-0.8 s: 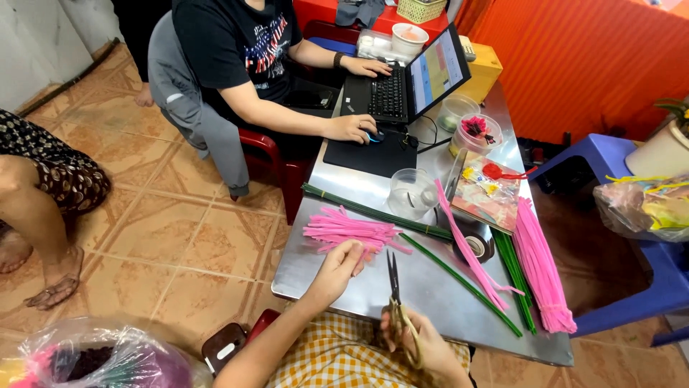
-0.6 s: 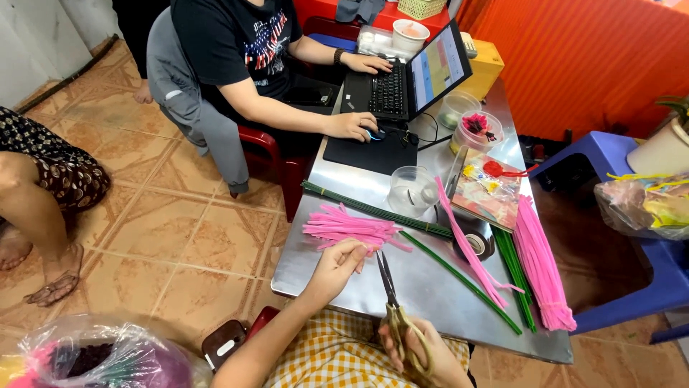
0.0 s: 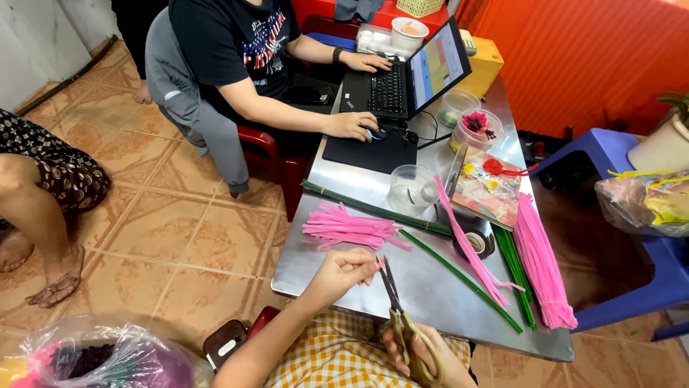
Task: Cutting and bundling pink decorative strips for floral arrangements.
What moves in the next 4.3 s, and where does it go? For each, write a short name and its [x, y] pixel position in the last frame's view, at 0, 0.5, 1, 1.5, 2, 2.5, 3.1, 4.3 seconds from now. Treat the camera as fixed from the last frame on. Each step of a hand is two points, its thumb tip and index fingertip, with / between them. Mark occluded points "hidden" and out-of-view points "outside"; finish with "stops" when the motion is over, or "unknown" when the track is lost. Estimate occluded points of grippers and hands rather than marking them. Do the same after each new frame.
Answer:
gold-handled scissors: [399, 318] [396, 324] [393, 326] [393, 327] [412, 296] [424, 296] [422, 291] [422, 291]
short pink pipe cleaner piece: [361, 265] [360, 288] [348, 296] [354, 295] [325, 245] hidden hidden hidden
long pink pipe cleaner: hidden hidden hidden hidden hidden hidden [468, 250] [446, 245]
left hand: [380, 265]/[378, 275] [387, 297]/[382, 302] [388, 300]/[383, 306] [388, 303]/[387, 308] [358, 239]/[363, 232] [386, 235]/[387, 223] [392, 257]/[393, 241] [375, 258]/[355, 213]
right hand: [412, 334]/[383, 340] [405, 341]/[378, 351] [397, 380]/[385, 347] [380, 347]/[401, 376] [411, 317]/[412, 303] [431, 318]/[439, 299] [462, 263]/[468, 252] [460, 269]/[462, 262]

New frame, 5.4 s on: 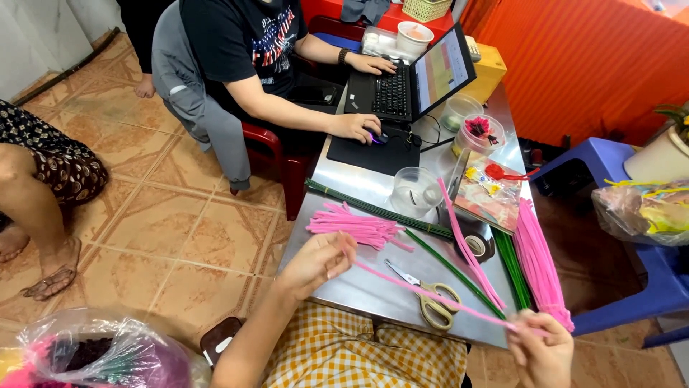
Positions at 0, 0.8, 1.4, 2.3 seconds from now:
long pink pipe cleaner: [441, 300] [400, 325] [392, 339] hidden
left hand: [347, 236]/[358, 251] [408, 310]/[420, 296] [411, 313]/[420, 306] [405, 302]/[408, 314]
right hand: [516, 326]/[520, 321] [411, 310]/[413, 311] [409, 315]/[400, 320] [402, 328]/[401, 319]

